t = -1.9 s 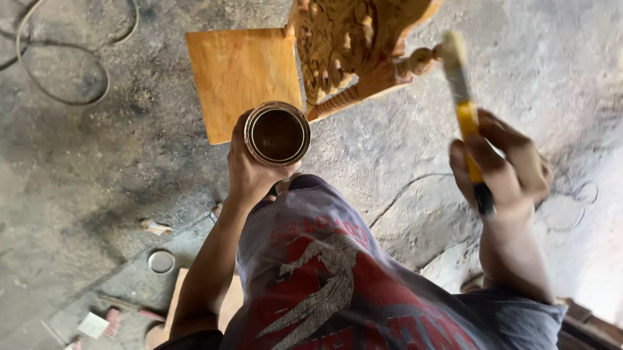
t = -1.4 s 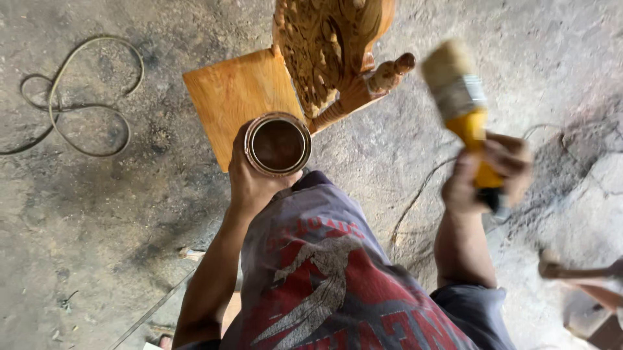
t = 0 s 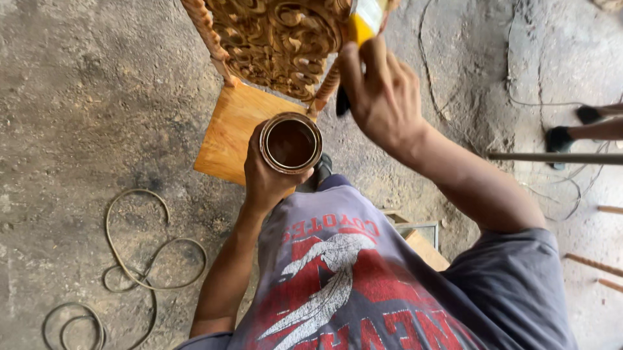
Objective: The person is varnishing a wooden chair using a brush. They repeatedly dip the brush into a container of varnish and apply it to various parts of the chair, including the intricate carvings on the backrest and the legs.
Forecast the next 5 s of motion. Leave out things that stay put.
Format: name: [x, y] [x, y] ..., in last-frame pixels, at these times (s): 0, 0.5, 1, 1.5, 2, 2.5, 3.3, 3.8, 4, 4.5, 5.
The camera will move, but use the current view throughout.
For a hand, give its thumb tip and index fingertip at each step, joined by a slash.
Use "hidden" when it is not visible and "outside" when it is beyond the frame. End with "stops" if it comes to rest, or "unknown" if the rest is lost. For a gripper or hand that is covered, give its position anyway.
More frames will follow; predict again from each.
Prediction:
open varnish can: [291, 144] [297, 140] [307, 128] [308, 126] [315, 124] [307, 118] [315, 116] [307, 119] [312, 117] [307, 119] [303, 119]
yellow-handled paintbrush: [360, 37] [367, 68] [428, 63] [429, 70] [363, 30] [408, 55] [410, 56] [385, 75] [381, 82] [384, 71] [391, 91]
left hand: [311, 168]/[267, 122] [318, 163]/[273, 116] [328, 151]/[284, 103] [328, 149]/[285, 102] [335, 149]/[296, 100] [329, 142]/[288, 95] [335, 145]/[294, 94] [328, 147]/[290, 99] [332, 146]/[292, 97] [331, 145]/[288, 99] [328, 141]/[283, 100]
right hand: [353, 66]/[357, 57] [370, 95]/[368, 86] [427, 76]/[438, 75] [424, 83]/[438, 82] [353, 50]/[370, 44] [419, 66]/[424, 57] [437, 56]/[437, 61] [396, 85]/[394, 88] [392, 87]/[390, 91] [400, 85]/[399, 84] [395, 98]/[397, 100]

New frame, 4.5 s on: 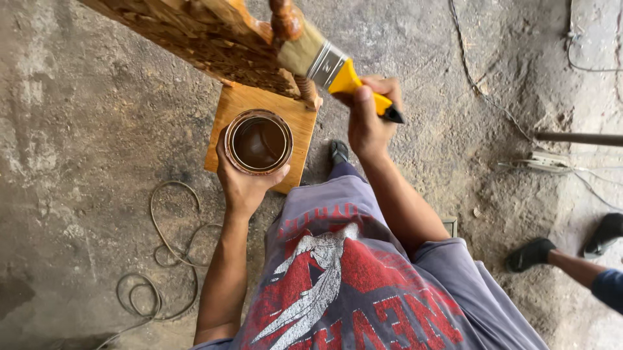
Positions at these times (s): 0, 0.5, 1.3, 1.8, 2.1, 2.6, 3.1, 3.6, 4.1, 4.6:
open varnish can: [258, 142] [254, 142] [245, 148] [231, 156] [220, 167] [260, 167] [341, 129] [369, 117] [330, 155] [288, 157]
yellow-handled paintbrush: [345, 79] [366, 93] [354, 74] [305, 80] [275, 46] [380, 130] [466, 72] [431, 107] [337, 150] [339, 160]
left hand: [288, 166]/[234, 125] [285, 162]/[231, 125] [272, 168]/[221, 132] [258, 175]/[208, 139] [247, 184]/[205, 150] [281, 184]/[238, 148] [366, 145]/[311, 118] [393, 135]/[341, 101] [349, 169]/[297, 138] [310, 174]/[257, 140]
right hand: [363, 94]/[365, 91] [370, 102]/[374, 103] [359, 100]/[364, 95] [297, 100]/[306, 99] [277, 83]/[281, 79] [382, 133]/[390, 128] [480, 73]/[481, 67] [445, 107]/[446, 91] [344, 158]/[340, 146] [348, 165]/[350, 151]

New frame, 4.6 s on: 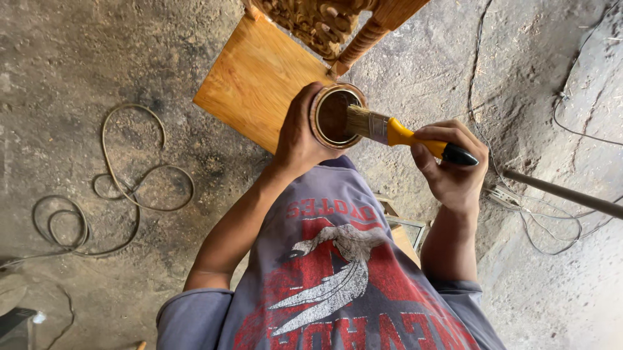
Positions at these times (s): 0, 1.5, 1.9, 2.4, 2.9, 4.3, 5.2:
open varnish can: [338, 117] [248, 81] [248, 85] [255, 86] [252, 84] [247, 85] [246, 81]
yellow-handled paintbrush: [404, 135] [366, 65] [354, 60] [361, 55] [357, 58] [347, 73] [341, 79]
left hand: [349, 142]/[316, 86] [254, 119]/[242, 52] [253, 119]/[241, 56] [260, 122]/[250, 57] [258, 123]/[245, 56] [253, 125]/[242, 56] [253, 119]/[241, 50]
right hand: [412, 143]/[420, 130] [364, 84]/[371, 76] [357, 81]/[363, 74] [360, 72]/[367, 67] [350, 74]/[362, 70] [348, 89]/[354, 83] [335, 89]/[342, 86]

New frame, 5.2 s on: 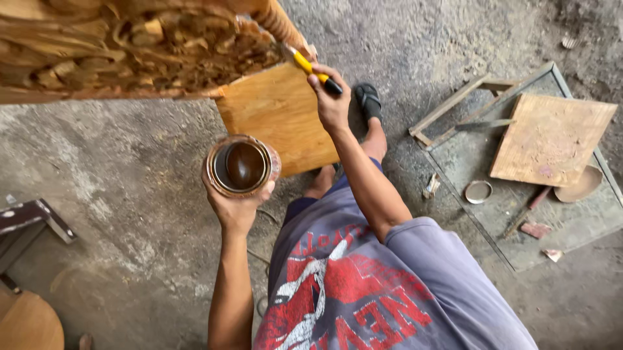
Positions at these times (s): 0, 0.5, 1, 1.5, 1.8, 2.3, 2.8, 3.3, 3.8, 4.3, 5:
open varnish can: [240, 166] [245, 173] [250, 169] [253, 167] [254, 166] [260, 161] [256, 170] [261, 165] [274, 171] [271, 172] [267, 144]
yellow-handled paintbrush: [305, 65] [298, 64] [303, 69] [298, 65] [297, 77] [297, 66] [297, 63] [332, 118] [284, 175] [300, 174] [350, 112]
left hand: [275, 184]/[214, 153] [276, 188]/[220, 157] [279, 186]/[225, 155] [283, 185]/[227, 153] [284, 186]/[228, 151] [291, 183]/[231, 148] [288, 189]/[231, 158] [288, 178]/[227, 157] [299, 178]/[233, 163] [298, 181]/[233, 165] [297, 159]/[237, 137]
right hand: [310, 78]/[312, 69] [304, 78]/[307, 67] [311, 81]/[313, 71] [309, 78]/[310, 67] [307, 88]/[307, 78] [305, 75]/[305, 66] [296, 67]/[301, 60] [345, 122]/[346, 113] [296, 180]/[290, 173] [314, 178]/[310, 170] [373, 118]/[374, 109]

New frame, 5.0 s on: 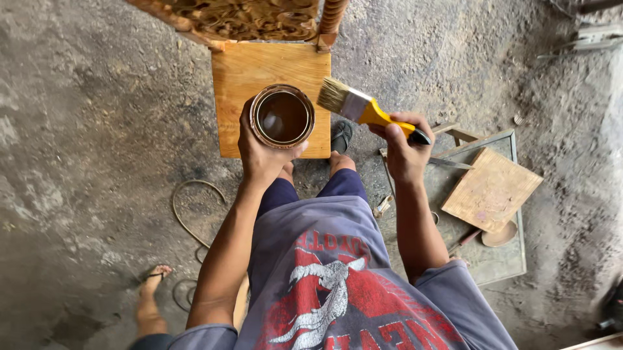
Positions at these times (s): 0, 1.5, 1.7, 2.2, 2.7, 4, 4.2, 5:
open varnish can: [282, 117] [244, 131] [243, 130] [242, 130] [239, 129] [182, 160] [172, 160] [27, 113]
yellow-handled paintbrush: [373, 114] [326, 49] [323, 48] [313, 43] [318, 71] [318, 116] [290, 133] [129, 58]
left hand: [306, 142]/[255, 99] [262, 160]/[227, 107] [262, 159]/[224, 105] [260, 159]/[224, 105] [257, 157]/[220, 103] [210, 180]/[153, 143] [200, 179]/[142, 143] [67, 146]/outside
right hand: [392, 126]/[395, 118] [321, 64]/[329, 58] [320, 60]/[328, 55] [306, 55]/[312, 49] [313, 77]/[321, 73] [339, 127]/[340, 116] [311, 145]/[313, 133] [135, 108]/[159, 98]

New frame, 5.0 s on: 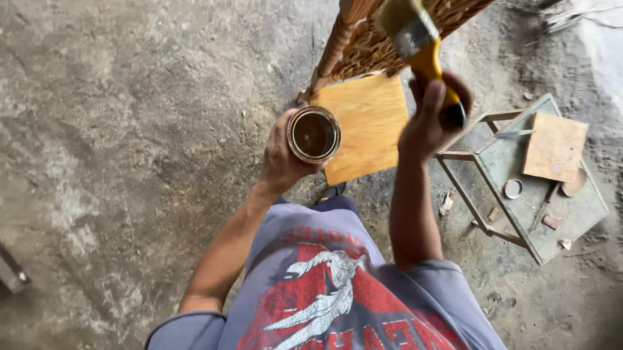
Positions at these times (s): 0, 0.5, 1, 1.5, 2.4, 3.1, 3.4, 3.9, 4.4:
open varnish can: [312, 135] [289, 142] [280, 137] [252, 94] [217, 57] [202, 48] [233, 66] [256, 94] [249, 110]
yellow-handled paintbrush: [426, 60] [369, 62] [320, 52] [322, 31] [326, 54] [314, 47] [288, 95] [269, 137] [252, 119]
left hand: [328, 159]/[294, 111] [306, 171]/[268, 118] [296, 165]/[256, 117] [263, 126]/[229, 64] [220, 93]/[211, 20] [206, 82]/[202, 14] [223, 101]/[237, 35] [249, 126]/[264, 57] [246, 136]/[255, 68]
right hand: [435, 91]/[442, 83] [379, 73]/[384, 68] [320, 69]/[312, 66] [305, 51]/[307, 42] [319, 70]/[311, 61] [293, 72]/[300, 55] [280, 100]/[294, 99] [268, 150]/[283, 153] [247, 126]/[260, 123]

